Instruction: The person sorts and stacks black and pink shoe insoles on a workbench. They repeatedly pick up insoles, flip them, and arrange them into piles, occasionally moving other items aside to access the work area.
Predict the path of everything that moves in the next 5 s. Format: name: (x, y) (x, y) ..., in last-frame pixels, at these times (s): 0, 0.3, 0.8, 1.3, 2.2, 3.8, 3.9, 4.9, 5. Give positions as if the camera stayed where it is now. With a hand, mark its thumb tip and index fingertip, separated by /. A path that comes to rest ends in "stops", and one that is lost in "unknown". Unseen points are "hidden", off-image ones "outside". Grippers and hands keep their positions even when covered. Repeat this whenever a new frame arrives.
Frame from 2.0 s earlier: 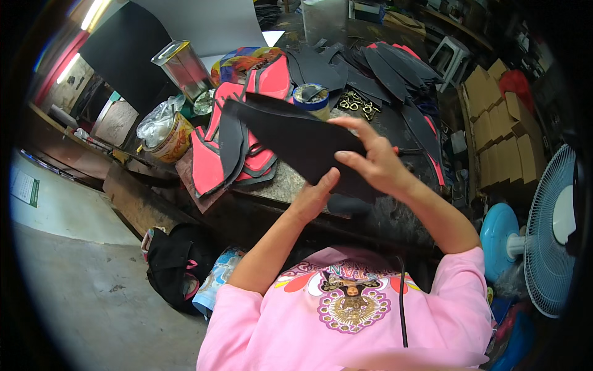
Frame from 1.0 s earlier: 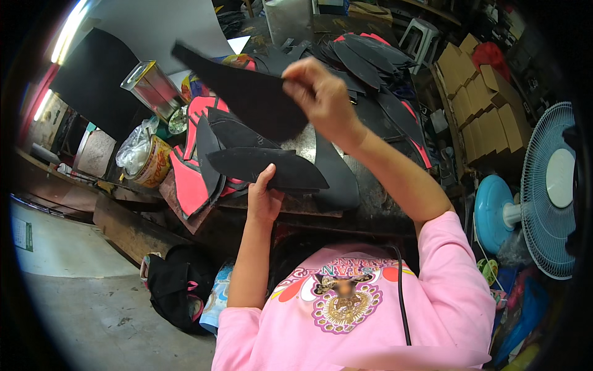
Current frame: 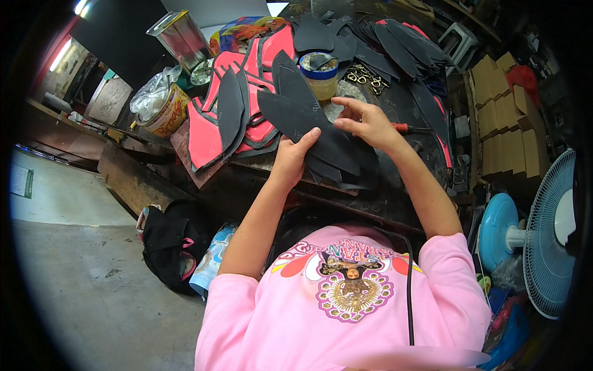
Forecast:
small stack of black insoles: (306, 125) (316, 125) (328, 128) (320, 118) (313, 114) (307, 110) (306, 109) (266, 56) (271, 62)
left hand: (317, 129)/(315, 121) (309, 136)/(312, 122) (303, 131)/(311, 118) (317, 135)/(313, 117) (316, 133)/(312, 117) (323, 137)/(323, 130) (323, 139)/(323, 132) (264, 61)/(252, 51) (261, 63)/(244, 51)
right hand: (335, 122)/(331, 103) (340, 125)/(340, 121) (362, 116)/(356, 108) (353, 117)/(350, 111) (345, 124)/(342, 101) (332, 138)/(335, 103) (332, 139)/(335, 103) (321, 151)/(316, 127) (321, 150)/(315, 128)

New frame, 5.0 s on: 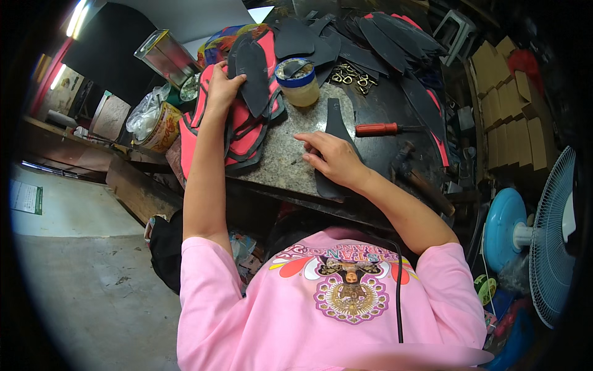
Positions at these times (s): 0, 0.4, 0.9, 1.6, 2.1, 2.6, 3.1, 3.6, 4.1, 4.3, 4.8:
bunch of black and pink insoles: (361, 58) (361, 58) (361, 58) (361, 58) (361, 58) (361, 58) (361, 58) (355, 54) (373, 51) (405, 46) (374, 130)
left hand: (243, 74)/(227, 63) (291, 103)/(274, 72) (302, 122)/(290, 94) (302, 119)/(289, 91) (301, 119)/(301, 104) (331, 142)/(323, 121) (329, 139)/(319, 122) (328, 135)/(319, 121) stops
right hand: (306, 158)/(298, 136) (305, 161)/(299, 146) (305, 163)/(304, 155) (306, 164)/(304, 155) (354, 132)/(348, 119) (350, 165)/(345, 149) (377, 71)/(373, 56) (357, 70)/(357, 49) (397, 61)/(392, 49) (426, 74)/(419, 47) (406, 166)/(407, 137)

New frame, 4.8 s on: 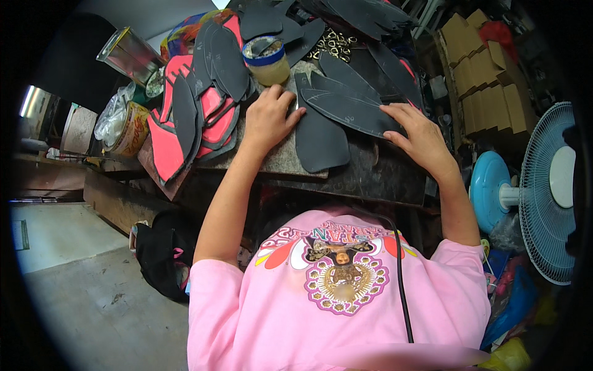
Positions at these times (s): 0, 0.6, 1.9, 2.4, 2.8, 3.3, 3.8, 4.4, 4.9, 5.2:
bunch of black and pink insoles: (350, 102) (358, 97) (416, 61) (372, 86) (362, 9) (287, 17) (305, 31) stops
few black and pink insoles: hidden hidden hidden hidden hidden (356, 8) (356, 8) (334, 3) (358, 105) (363, 116)
right hand: (387, 135)/(385, 106) (397, 123)/(393, 100) (440, 100)/(437, 82) (388, 129)/(387, 107) (386, 39)/(382, 20) (299, 40)/(298, 34) (348, 36)/(358, 6) (364, 29)/(350, 6) (395, 139)/(384, 103) (395, 151)/(396, 115)

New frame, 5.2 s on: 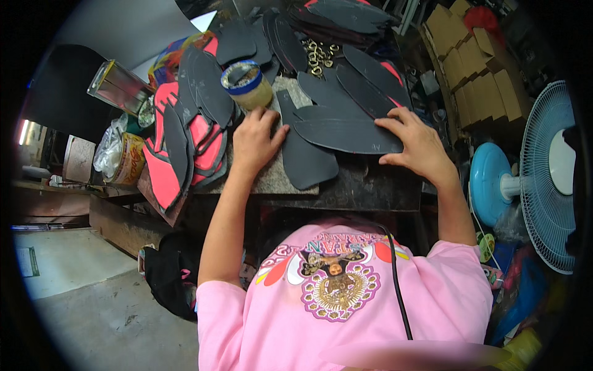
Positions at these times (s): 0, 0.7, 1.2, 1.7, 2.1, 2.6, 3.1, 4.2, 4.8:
few black and pink insoles: (345, 132) (340, 139) (337, 144) (363, 96) (369, 85) (353, 87) (348, 84) (358, 91) (357, 92)
right hand: (386, 159)/(383, 122) (377, 167)/(365, 140) (375, 165)/(361, 146) (391, 112)/(388, 99) (387, 105)/(388, 92) (374, 114)/(371, 97) (370, 110)/(368, 93) (383, 122)/(379, 106) (391, 137)/(368, 119)

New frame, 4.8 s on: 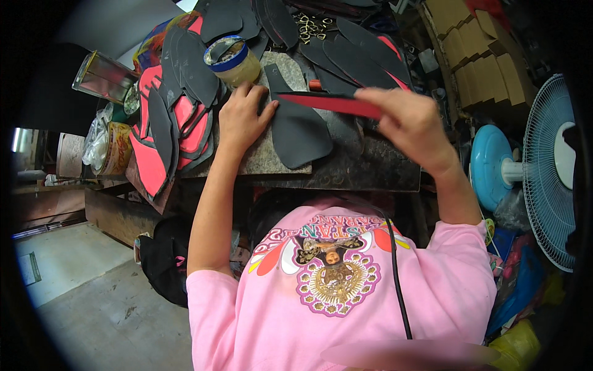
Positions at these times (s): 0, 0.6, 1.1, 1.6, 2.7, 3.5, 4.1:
few black and pink insoles: (352, 63) (352, 62) (324, 61) outside (244, 13) stops
right hand: (389, 112)/(364, 92) (376, 91)/(362, 63) (357, 99)/(336, 73) (330, 10)/outside (323, 14)/outside (329, 14)/outside (330, 4)/outside

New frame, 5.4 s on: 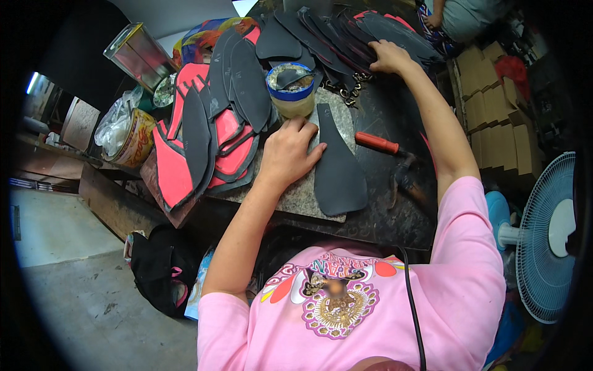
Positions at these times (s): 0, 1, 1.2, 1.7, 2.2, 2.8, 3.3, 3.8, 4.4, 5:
thick stack of black and pink insoles: (385, 36) (374, 18) (398, 30) (424, 163) (438, 245) (434, 223) (418, 197) (425, 196) (423, 201) (431, 202)
left hand: (323, 145)/(314, 130) (323, 142)/(313, 127) (322, 141)/(313, 127) (322, 140)/(313, 124) (359, 171)/(343, 130) (341, 126)/(343, 111) (344, 129)/(344, 113) (351, 139)/(348, 117) (353, 136)/(348, 113) (349, 131)/(346, 116)
right hand: (374, 63)/(371, 43) (382, 27)/(384, 12) (391, 8)/outside (418, 140)/(414, 106) (370, 164)/(372, 139) (390, 147)/(391, 128) (377, 154)/(387, 125) (396, 134)/(402, 123) (392, 136)/(396, 125) (399, 135)/(403, 124)

